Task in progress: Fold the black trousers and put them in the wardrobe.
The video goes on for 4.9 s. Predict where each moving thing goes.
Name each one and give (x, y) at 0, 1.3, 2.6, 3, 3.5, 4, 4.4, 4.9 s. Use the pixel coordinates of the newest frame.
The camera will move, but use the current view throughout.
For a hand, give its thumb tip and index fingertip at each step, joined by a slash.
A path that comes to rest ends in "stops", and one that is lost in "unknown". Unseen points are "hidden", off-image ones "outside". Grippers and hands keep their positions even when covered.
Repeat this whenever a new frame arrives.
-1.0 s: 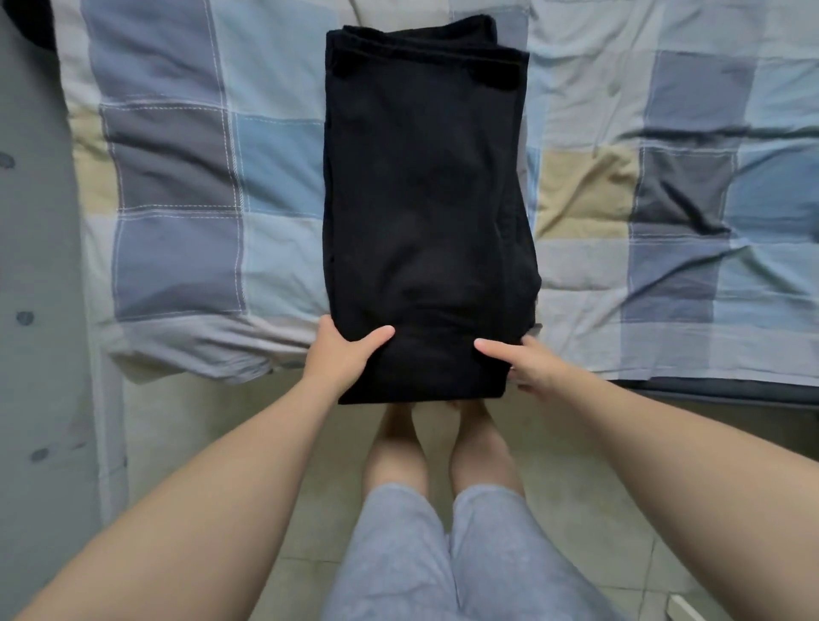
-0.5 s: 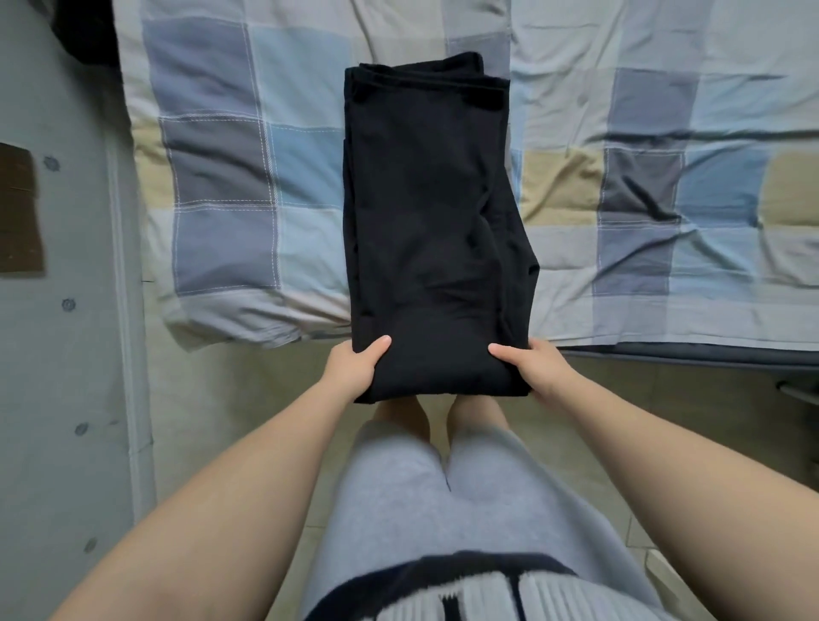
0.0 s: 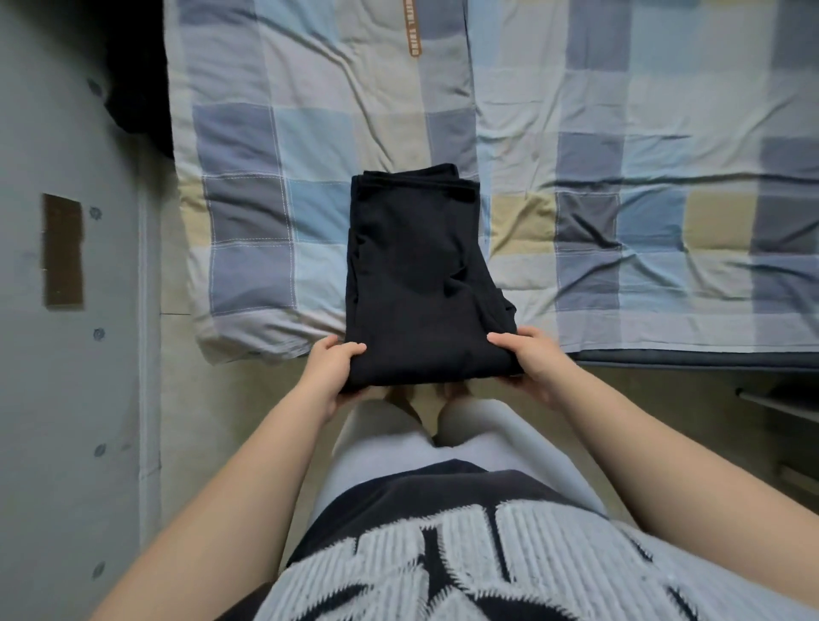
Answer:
black trousers: (425, 282) (421, 239) (428, 359) (554, 391) outside outside outside outside
left hand: (362, 346)/(353, 336) (396, 239)/(351, 204) (380, 341)/(368, 370) (505, 355)/(489, 356) outside outside outside outside
right hand: (486, 337)/(493, 332) (456, 232)/(475, 201) (474, 354)/(471, 367) (632, 440)/(630, 414) outside outside outside outside

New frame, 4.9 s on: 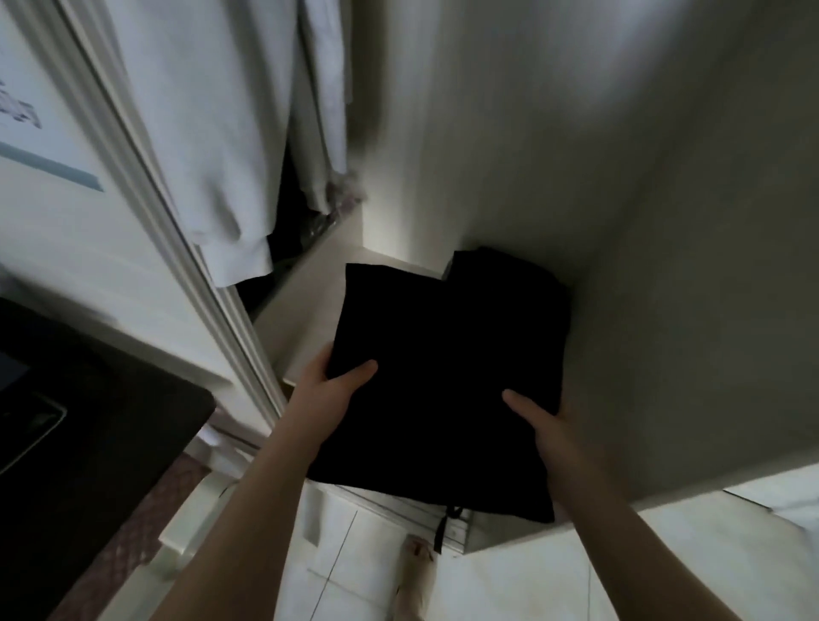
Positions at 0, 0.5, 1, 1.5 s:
black trousers: (438, 391) (464, 313) (501, 280) (496, 291)
left hand: (374, 361)/(368, 341) (427, 276)/(421, 268) (472, 250)/(462, 249) (494, 283)/(497, 262)
right hand: (503, 397)/(510, 376) (518, 306)/(534, 302) (545, 279)/(560, 279) (518, 289)/(538, 272)

